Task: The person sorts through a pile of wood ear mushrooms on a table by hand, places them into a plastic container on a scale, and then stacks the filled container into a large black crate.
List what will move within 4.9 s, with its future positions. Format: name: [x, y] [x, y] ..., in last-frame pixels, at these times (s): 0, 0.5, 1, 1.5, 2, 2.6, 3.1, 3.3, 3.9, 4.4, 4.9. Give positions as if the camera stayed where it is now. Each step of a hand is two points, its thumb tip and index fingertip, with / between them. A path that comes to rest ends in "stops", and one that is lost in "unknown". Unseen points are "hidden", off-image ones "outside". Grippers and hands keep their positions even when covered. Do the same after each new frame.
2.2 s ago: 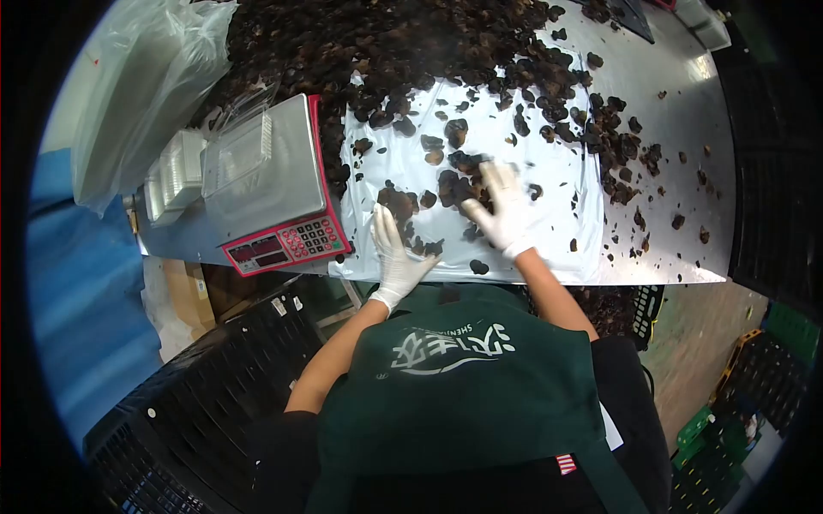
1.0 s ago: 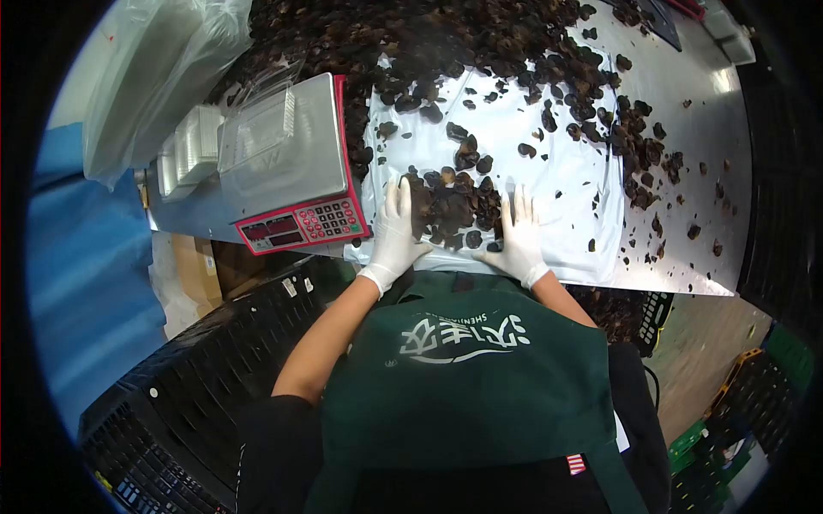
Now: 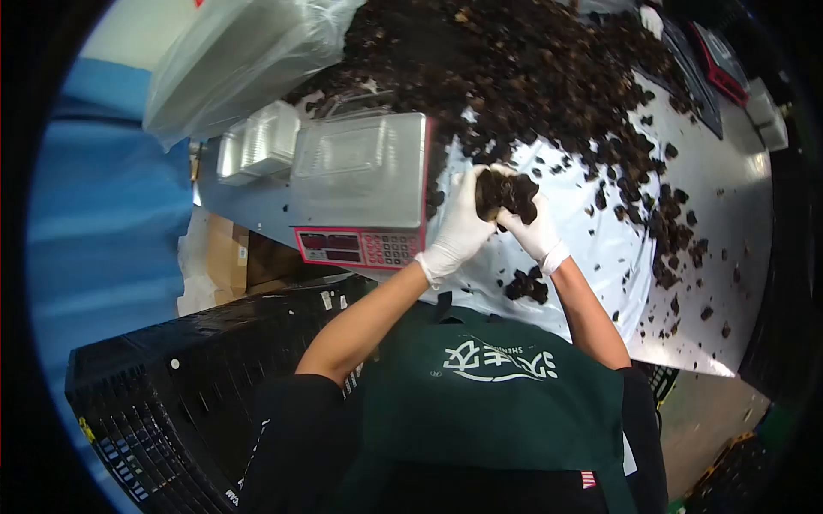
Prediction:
clear plastic clamshell container: [350, 141] [350, 141] [350, 141] [350, 141] [350, 141] [350, 141] [350, 141] [350, 141] [350, 141] [350, 141] [391, 160]
double handful of wood ear mushrooms: [505, 195] [330, 146] [375, 178] stops
small handful of wood ear mushrooms: [526, 285] [526, 285] [526, 285] [522, 281] [552, 226] [588, 317] [416, 155] [371, 164] hidden hidden hidden
left hand: [496, 214]/[487, 170] [334, 165]/[315, 127] [349, 201]/[337, 146] [323, 191]/[293, 166] [292, 213]/[281, 197] [291, 220]/[282, 208] [285, 222]/[277, 212] [279, 238]/[272, 229] [259, 250]/[256, 241] [269, 239]/[266, 229] [320, 221]/[313, 210]
right hand: [500, 214]/[496, 174] [336, 156]/[332, 121] [497, 196]/[494, 180] [503, 289]/[510, 263] [540, 224]/[544, 220] [580, 316]/[589, 320] [397, 151]/[398, 141] [367, 161]/[365, 146] [505, 177]/[509, 170] [405, 149]/[407, 140] [421, 108]/[436, 90]

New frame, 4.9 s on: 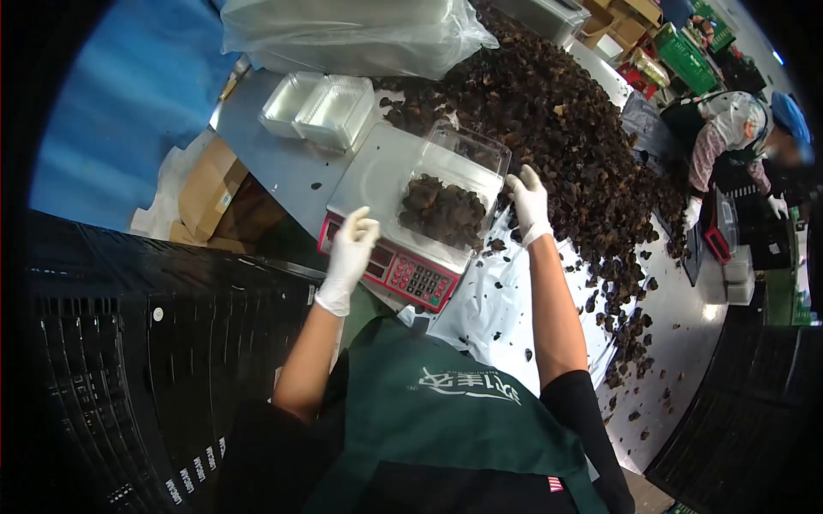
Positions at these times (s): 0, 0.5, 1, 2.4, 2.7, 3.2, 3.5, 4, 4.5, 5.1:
clear plastic clamshell container: [450, 199] [448, 212] [444, 217] [467, 177] [435, 170] hidden hidden hidden hidden hidden
double handful of wood ear mushrooms: [444, 211] [447, 208] [444, 215] [466, 182] [437, 208] hidden hidden hidden hidden hidden
left hand: [376, 226]/[369, 210] [382, 212]/[397, 220] [402, 244]/[397, 238] [423, 218]/[410, 184] [409, 272]/[309, 178] unknown
right hand: [510, 176]/[523, 165] [490, 249]/[502, 225] [488, 248]/[500, 229] [476, 265]/[477, 249] [441, 282]/[433, 267] [414, 273]/[407, 267] [411, 291]/[402, 283] [442, 277]/[430, 272] [428, 282]/[419, 276] [489, 320]/[489, 311]

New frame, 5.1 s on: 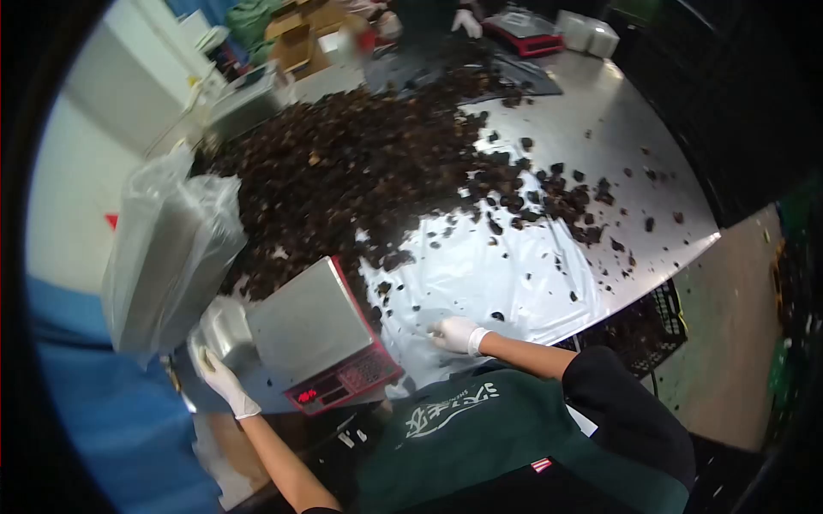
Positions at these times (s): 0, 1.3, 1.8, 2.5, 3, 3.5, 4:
clear plastic clamshell container: hidden [241, 303] [289, 312] [291, 319] stops
left hand: [206, 351]/[200, 346] [271, 333]/[270, 335] [320, 332]/[293, 313] [391, 196]/[375, 189] [479, 327]/[477, 298] [393, 239]/[387, 225] [463, 341]/[463, 315]
right hand: [432, 339]/[429, 331] [482, 317]/[484, 321] [534, 265]/[535, 254] [425, 185]/[425, 161] [514, 288]/[498, 270] [458, 210]/[456, 184] [528, 295]/[518, 269]

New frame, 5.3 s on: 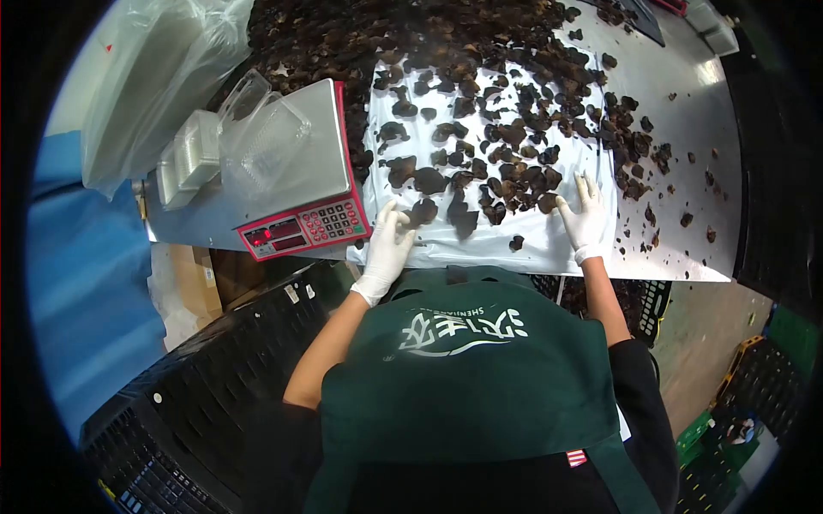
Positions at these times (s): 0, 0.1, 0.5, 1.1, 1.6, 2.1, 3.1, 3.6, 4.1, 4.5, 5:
double handful of wood ear mushrooms: hidden hidden hidden hidden hidden hidden hidden [494, 170] [480, 163] [473, 161] [469, 183]
left hand: [412, 236]/[405, 223] [414, 233]/[405, 205] [420, 224]/[393, 170] [424, 242]/[393, 186] [423, 236]/[391, 184] [425, 232]/[393, 178] [425, 234]/[408, 181] [408, 220]/[382, 176] [420, 177]/[411, 134] [407, 191]/[399, 140] [439, 189]/[463, 153]
right hand: [562, 199]/[576, 173] [557, 204]/[573, 177] [481, 209]/[470, 185] [482, 144]/[466, 127] [452, 108]/[441, 101] [485, 161]/[476, 144] [470, 219]/[451, 185] [619, 276]/[639, 269] [513, 184]/[539, 143] [545, 161]/[556, 135] [492, 176]/[475, 151]

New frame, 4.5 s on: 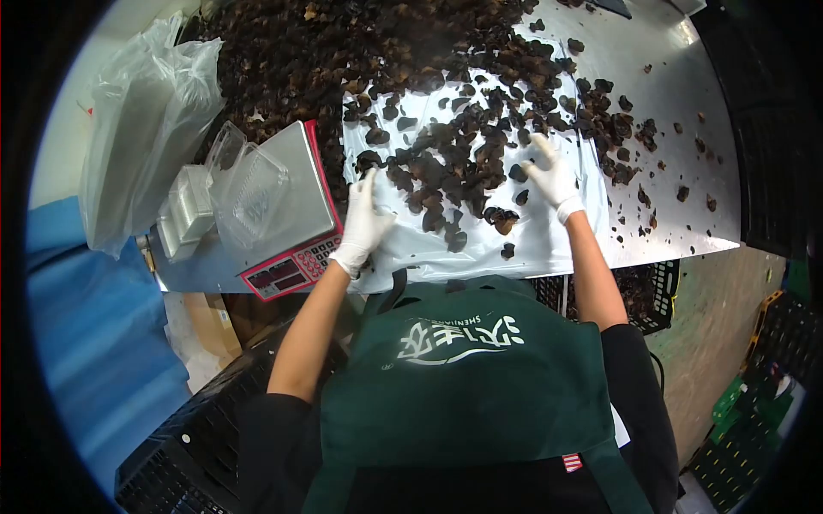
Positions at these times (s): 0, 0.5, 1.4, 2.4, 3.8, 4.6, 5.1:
clear plastic clamshell container: [251, 191] [251, 191] [251, 191] [251, 191] [285, 181] stops
double handful of wood ear mushrooms: [450, 177] [450, 200] [446, 208] [252, 175] [284, 195] stops
single wood ear mushroom piece: hidden hidden hidden hidden hidden [229, 262] [368, 226]
left hand: [391, 218]/[375, 169] [421, 211]/[438, 172] [430, 243]/[416, 170] [255, 194]/[230, 169] [251, 182]/[242, 169] [221, 265]/[220, 262] [353, 240]/[358, 224]
right hand: [523, 164]/[531, 135] [471, 190]/[450, 168] [466, 239]/[459, 160] [255, 197]/[230, 159] [435, 229]/[430, 209] [249, 196]/[247, 181] [358, 243]/[340, 212]

